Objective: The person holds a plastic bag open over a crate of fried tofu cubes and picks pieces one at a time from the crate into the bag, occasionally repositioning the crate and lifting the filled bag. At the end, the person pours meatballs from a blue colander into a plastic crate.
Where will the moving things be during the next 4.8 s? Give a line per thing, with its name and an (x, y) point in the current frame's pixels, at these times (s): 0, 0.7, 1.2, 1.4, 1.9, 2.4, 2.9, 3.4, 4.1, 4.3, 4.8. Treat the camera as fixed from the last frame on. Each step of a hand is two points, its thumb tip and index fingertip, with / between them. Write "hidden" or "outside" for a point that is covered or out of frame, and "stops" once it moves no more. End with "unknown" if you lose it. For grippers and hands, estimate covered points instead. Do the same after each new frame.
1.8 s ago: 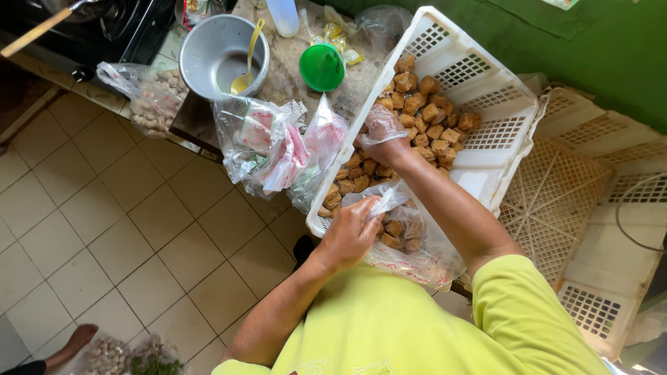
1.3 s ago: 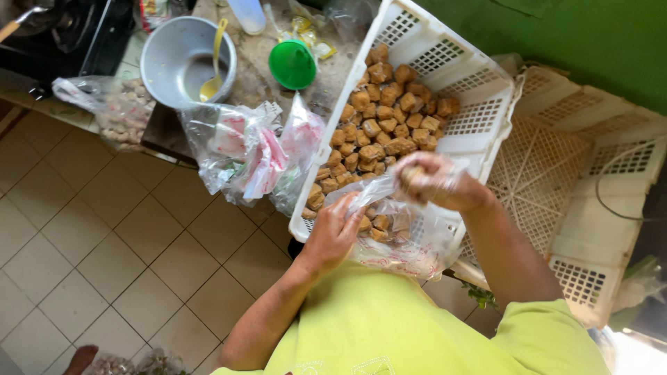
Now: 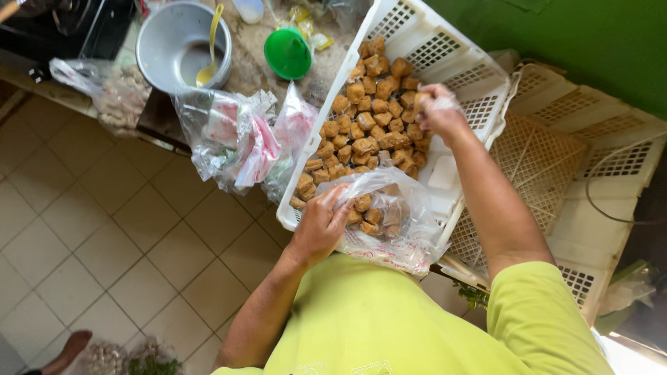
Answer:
fried tofu cube: hidden hidden hidden hidden hidden hidden hidden hidden (366, 128) (377, 224) hidden
left hand: (352, 200)/(350, 185) (354, 200)/(353, 186) (353, 203)/(351, 188) (355, 207)/(353, 191) (351, 208)/(356, 195) (348, 206)/(354, 193) (350, 206)/(356, 193) (360, 208)/(359, 195) (358, 203)/(361, 192) (357, 202)/(361, 192) (350, 195)/(351, 186)
right hand: (414, 93)/(414, 87) (358, 100)/(351, 92) (384, 224)/(378, 205) (387, 221)/(384, 201) (410, 240)/(407, 221) (410, 242)/(406, 220) (384, 253)/(377, 225) (379, 178)/(384, 172) (361, 141)/(362, 126) (385, 235)/(377, 221) (385, 212)/(380, 198)

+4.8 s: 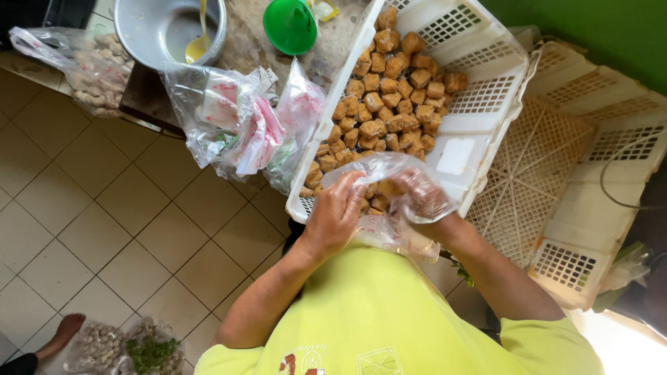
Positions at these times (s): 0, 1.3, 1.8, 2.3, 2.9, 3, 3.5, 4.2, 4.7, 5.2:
clear plastic bag with red print: (388, 206) (407, 212) (397, 211) (407, 211) (402, 216) (402, 216) (392, 211) (400, 215) (397, 214) (405, 214)
left hand: (362, 185)/(363, 174) (363, 181)/(359, 189) (362, 181)/(364, 174) (364, 180)/(364, 185) (364, 184)/(363, 182) (363, 183)/(365, 178) (364, 184)/(367, 173) (366, 189)/(371, 181) (366, 184)/(369, 182) (364, 187)/(366, 179)
right hand: (395, 200)/(389, 185) (373, 104)/(364, 94) (390, 220)/(380, 210) (402, 105)/(404, 97) (348, 117)/(350, 104) (356, 113)/(360, 92) (382, 203)/(381, 199) (357, 126)/(359, 106) (399, 226)/(389, 211) (376, 95)/(382, 71)

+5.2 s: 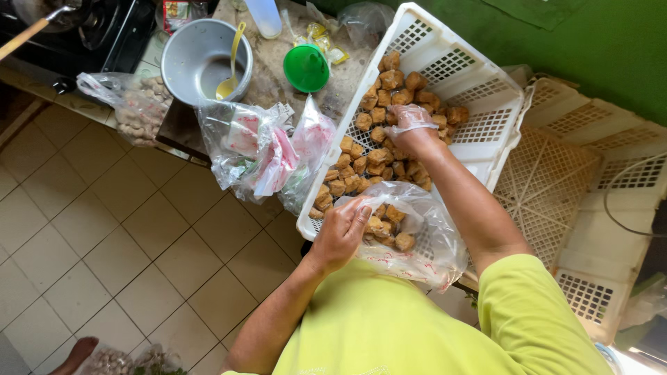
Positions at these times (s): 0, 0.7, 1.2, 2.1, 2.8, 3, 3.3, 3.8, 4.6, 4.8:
clear plastic bag with red print: (409, 233) (403, 235) (385, 237) (410, 234) (403, 237) (399, 239) (403, 233) (402, 231) (407, 234) (407, 232)
fried tofu cube: hidden hidden hidden hidden hidden hidden hidden hidden (425, 127) (429, 176)
left hand: (369, 206)/(372, 200) (372, 208)/(376, 206) (377, 215)/(380, 215) (369, 206)/(375, 195) (370, 213)/(374, 201) stops
right hand: (383, 126)/(389, 105) (394, 128)/(399, 121) (383, 137)/(383, 133) (429, 184)/(429, 183) (370, 122)/(375, 105) (368, 127)/(379, 112) (400, 158)/(401, 146) (431, 163)/(432, 161) (425, 132)/(424, 122) (441, 183)/(432, 169)

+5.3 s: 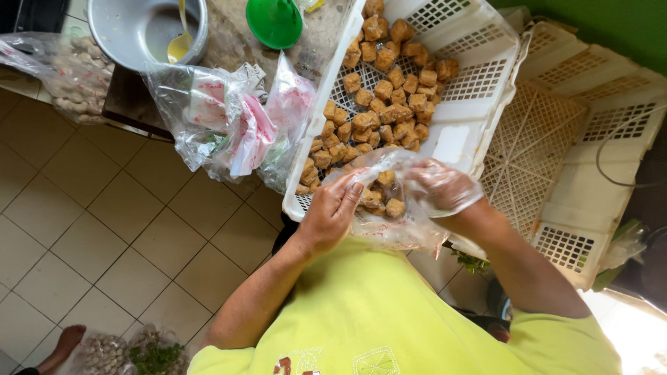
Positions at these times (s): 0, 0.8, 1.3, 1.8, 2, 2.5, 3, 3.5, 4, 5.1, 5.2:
clear plastic bag with red print: (394, 200) (393, 202) (396, 199) (401, 202) (398, 203) (395, 200) (393, 202) (396, 205) (393, 204) (379, 209) (375, 210)
left hand: (364, 181)/(369, 167) (361, 186)/(366, 174) (360, 182)/(366, 171) (359, 183)/(364, 174) (358, 183)/(362, 173) (362, 181)/(366, 171) (363, 186)/(368, 173) (356, 187)/(360, 174) (355, 189)/(359, 176) (370, 186)/(379, 176) (370, 184)/(378, 173)
right hand: (416, 191)/(407, 178) (377, 73)/(382, 60) (404, 208)/(394, 198) (384, 65)/(383, 42) (388, 68)/(387, 48) (405, 202)/(393, 190) (386, 145)/(385, 137) (343, 63)/(348, 59) (338, 70)/(348, 46) (326, 61)/(327, 44) (324, 57)/(328, 42)

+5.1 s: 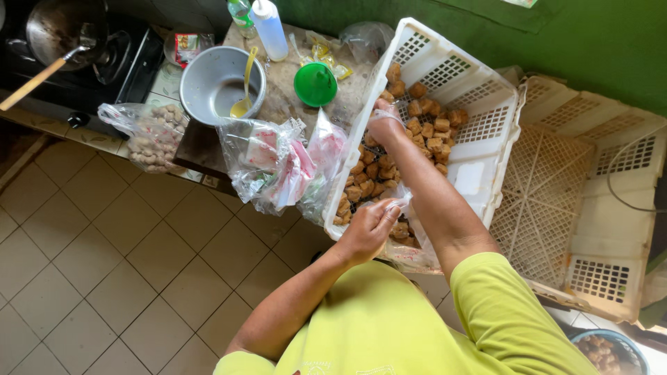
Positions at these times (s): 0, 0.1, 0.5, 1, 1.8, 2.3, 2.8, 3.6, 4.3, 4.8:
clear plastic bag with red print: (409, 231) (405, 230) (418, 229) (425, 229) (421, 224) (419, 228) (421, 230) (417, 234) (427, 226) (427, 229)
left hand: (399, 209)/(406, 203) (400, 206)/(406, 198) (397, 204)/(407, 203) (393, 205)/(403, 204) (392, 204)/(400, 201) (401, 223)/(406, 214) (402, 224)/(405, 211) (413, 241)/(418, 226) (403, 230)/(406, 216) (398, 226)/(400, 213)
right hand: (356, 113)/(357, 100) (354, 110)/(358, 99) (414, 133)/(407, 128) (414, 161)/(418, 159) (421, 232)/(416, 225) (380, 158)/(371, 146) (384, 145)/(390, 138) (368, 176)/(362, 158) (402, 142)/(399, 130) (383, 85)/(398, 54)

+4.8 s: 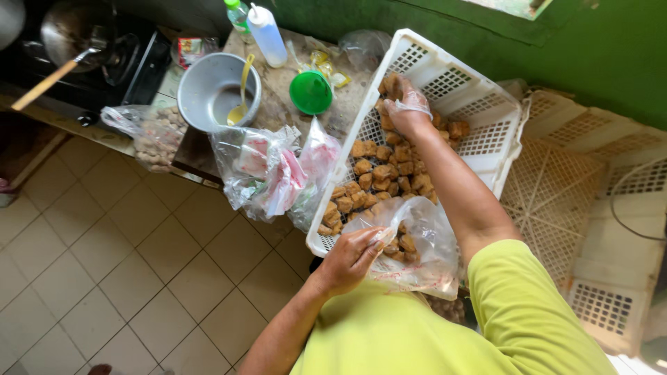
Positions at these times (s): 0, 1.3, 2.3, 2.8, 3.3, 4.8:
left hand: (382, 243)/(386, 230) (377, 228)/(386, 219) (377, 227)/(380, 218) (366, 216)/(375, 209) (378, 224)/(372, 203) (380, 235)/(382, 223)
right hand: (379, 95)/(396, 64) (392, 101)/(379, 82) (402, 112)/(400, 102) (413, 219)/(403, 211) (419, 113)/(428, 106) (426, 169)/(429, 157)

